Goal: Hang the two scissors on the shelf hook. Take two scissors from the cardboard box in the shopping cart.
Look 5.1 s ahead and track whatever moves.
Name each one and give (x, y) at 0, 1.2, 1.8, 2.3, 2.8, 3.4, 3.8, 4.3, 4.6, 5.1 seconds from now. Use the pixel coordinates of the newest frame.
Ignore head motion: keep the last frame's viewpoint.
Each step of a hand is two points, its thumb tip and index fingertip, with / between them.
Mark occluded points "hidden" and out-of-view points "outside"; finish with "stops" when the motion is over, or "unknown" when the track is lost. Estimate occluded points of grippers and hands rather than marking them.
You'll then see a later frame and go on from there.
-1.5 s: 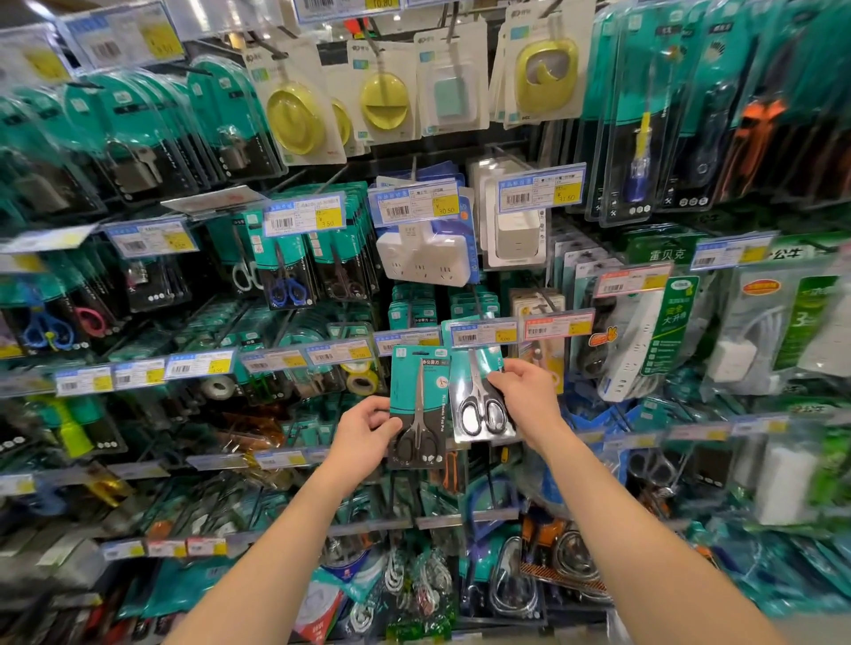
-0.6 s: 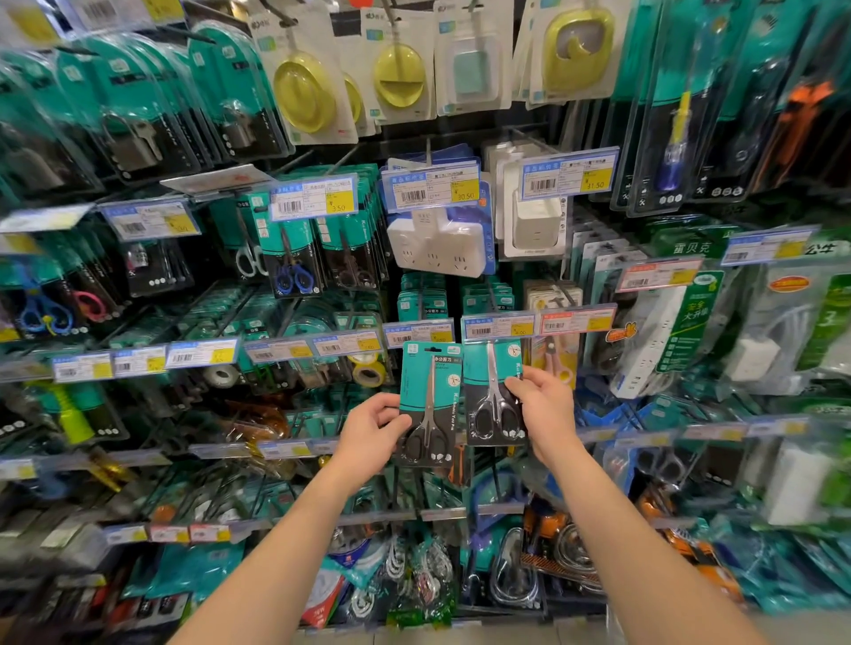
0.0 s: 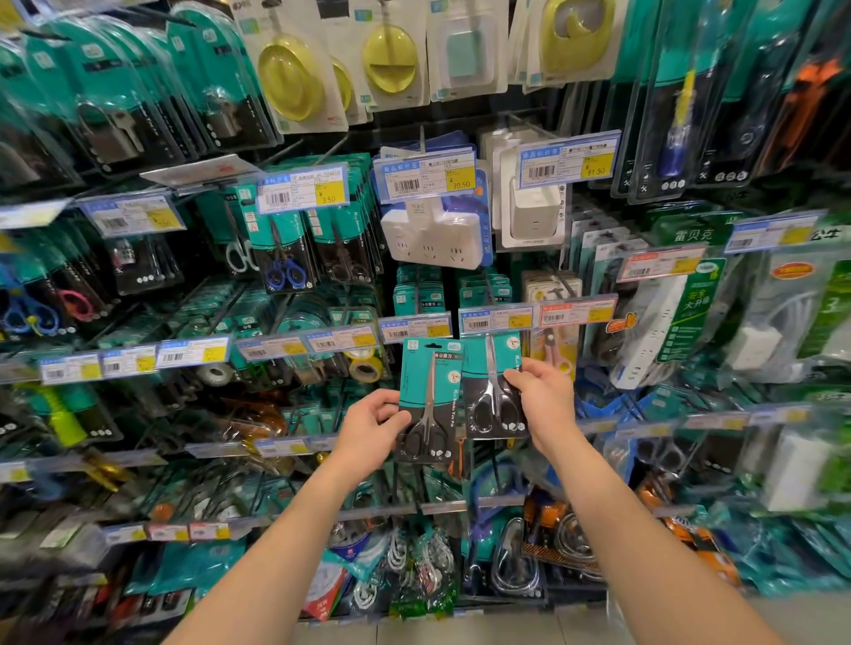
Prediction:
scissors in teal and black pack: (429, 400) (437, 409) (473, 403) (493, 376) (494, 371) (485, 349) (482, 336) (482, 336) (482, 336) hidden
left hand: (407, 412)/(413, 401) (413, 421)/(420, 410) (450, 415)/(456, 405) (472, 381)/(476, 369) (476, 373)/(469, 360) (465, 373)/(458, 355) (457, 381)/(456, 362) (346, 441)/(339, 424) (195, 503)/(183, 489) outside
right hand: (507, 373)/(498, 362) (507, 353)/(509, 350) (500, 394)/(493, 387) (510, 374)/(500, 368) (511, 368)/(500, 360) (494, 342)/(505, 344) (511, 363)/(527, 357) (404, 436)/(400, 417) (270, 481)/(277, 475) outside

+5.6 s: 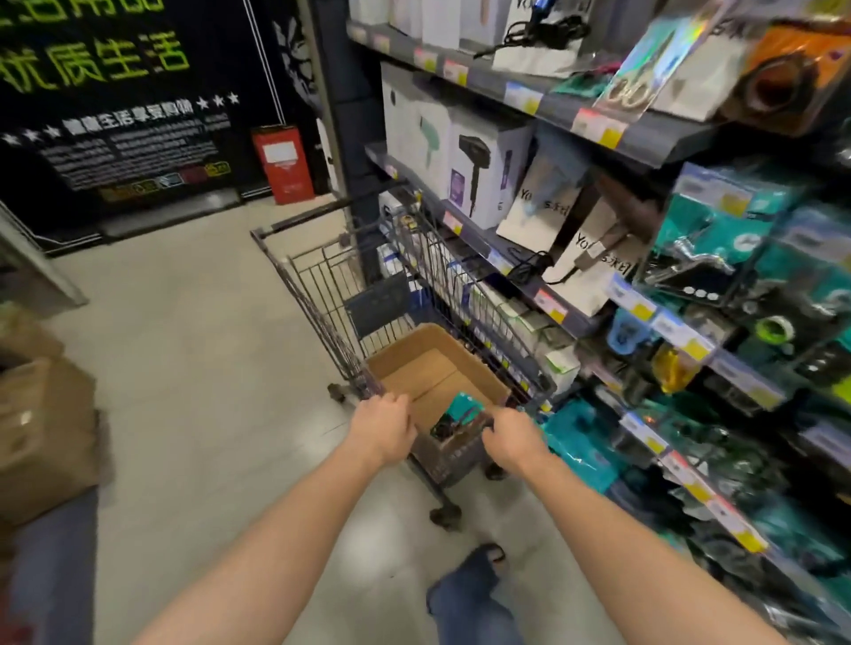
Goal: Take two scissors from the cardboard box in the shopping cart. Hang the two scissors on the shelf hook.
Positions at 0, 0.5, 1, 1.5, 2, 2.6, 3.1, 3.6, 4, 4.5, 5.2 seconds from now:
scissors in teal and black pack: (457, 418) (457, 418) (457, 418) (457, 418) (457, 418) (451, 414) (453, 408) (453, 414) (449, 408) (448, 365) (425, 404)
scissors in teal and black pack: hidden (450, 421) (450, 421) (450, 421) (450, 421) (450, 421) (438, 414) (438, 422) (435, 417) (426, 355) (427, 359)
left hand: (415, 418)/(405, 408) (412, 360)/(404, 358) (414, 355)/(410, 354) (411, 352)/(413, 350) (417, 381)/(411, 380) (417, 394)/(418, 395) (425, 396)/(427, 393) (439, 413)/(433, 400) (431, 400)/(433, 396) (417, 340)/(421, 335) (396, 329)/(404, 325)
right hand: (488, 431)/(484, 428) (476, 379)/(477, 380) (460, 381)/(465, 389) (443, 389)/(448, 396) (449, 411)/(458, 418) (446, 416)/(464, 423) (443, 413)/(452, 415) (459, 419)/(464, 417) (456, 413)/(461, 411) (453, 373)/(454, 368) (428, 414)/(436, 407)

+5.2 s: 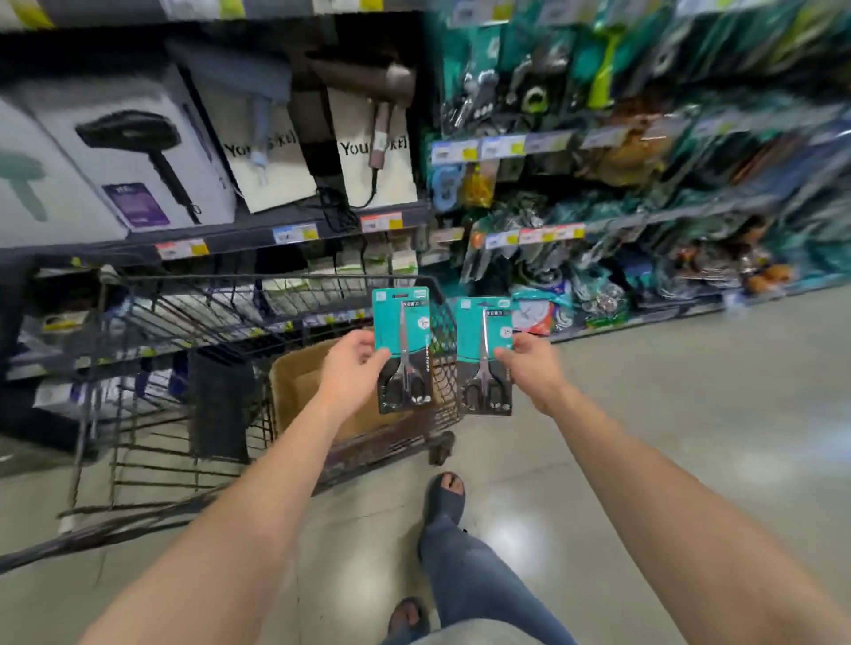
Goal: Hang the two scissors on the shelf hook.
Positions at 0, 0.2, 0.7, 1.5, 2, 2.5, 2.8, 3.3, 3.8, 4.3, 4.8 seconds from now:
scissors in teal and black pack: (484, 355) (569, 354) outside outside outside outside outside outside outside outside outside
scissors in teal and black pack: (403, 348) (477, 342) (775, 254) outside outside outside outside outside outside outside outside
left hand: (387, 349)/(380, 341) (456, 336)/(450, 328) (743, 246)/(743, 231) outside outside outside outside outside outside outside outside
right hand: (497, 356)/(491, 346) (580, 354)/(574, 346) outside outside outside outside outside outside outside outside outside

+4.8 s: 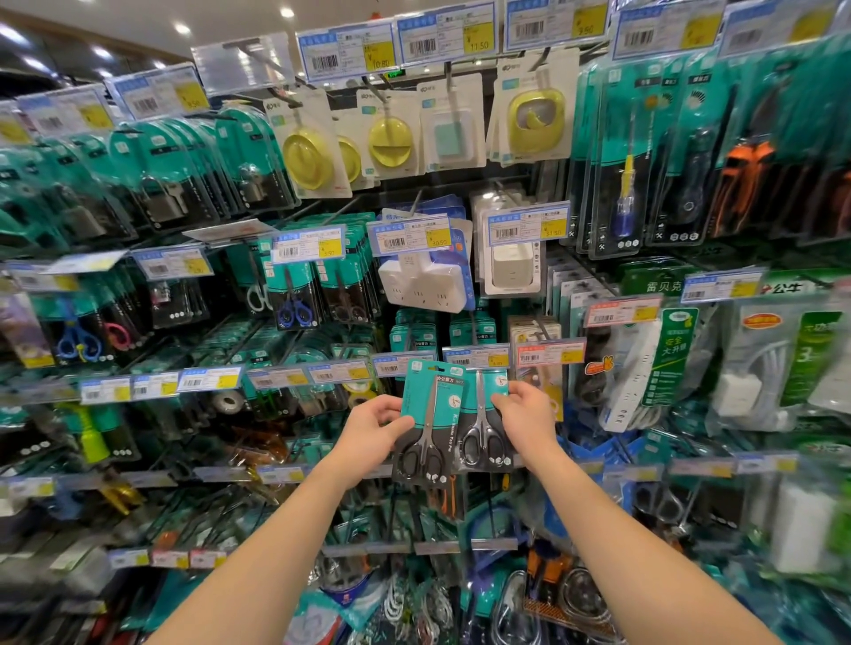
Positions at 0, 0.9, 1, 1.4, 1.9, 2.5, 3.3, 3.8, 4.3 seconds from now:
scissors in teal and black pack: (484, 418) (482, 412) (479, 410) (479, 403) (484, 392) hidden hidden hidden hidden
scissors in teal and black pack: (429, 423) (426, 420) (425, 420) (431, 437) (443, 437) (470, 413) (476, 408) (475, 394) (474, 381)
left hand: (411, 415)/(413, 409) (409, 415)/(412, 408) (408, 415)/(411, 408) (413, 432)/(417, 423) (427, 430)/(430, 424) (454, 411)/(455, 403) (461, 397)/(458, 388) (458, 397)/(454, 396) (453, 399)/(454, 394)
right hand: (496, 395)/(492, 392) (502, 391)/(505, 376) (496, 389)/(504, 376) (488, 390)/(489, 401) (487, 381)/(496, 395) (482, 419)/(472, 411) (488, 403)/(483, 397) (489, 394)/(498, 411) (489, 398)/(501, 404)

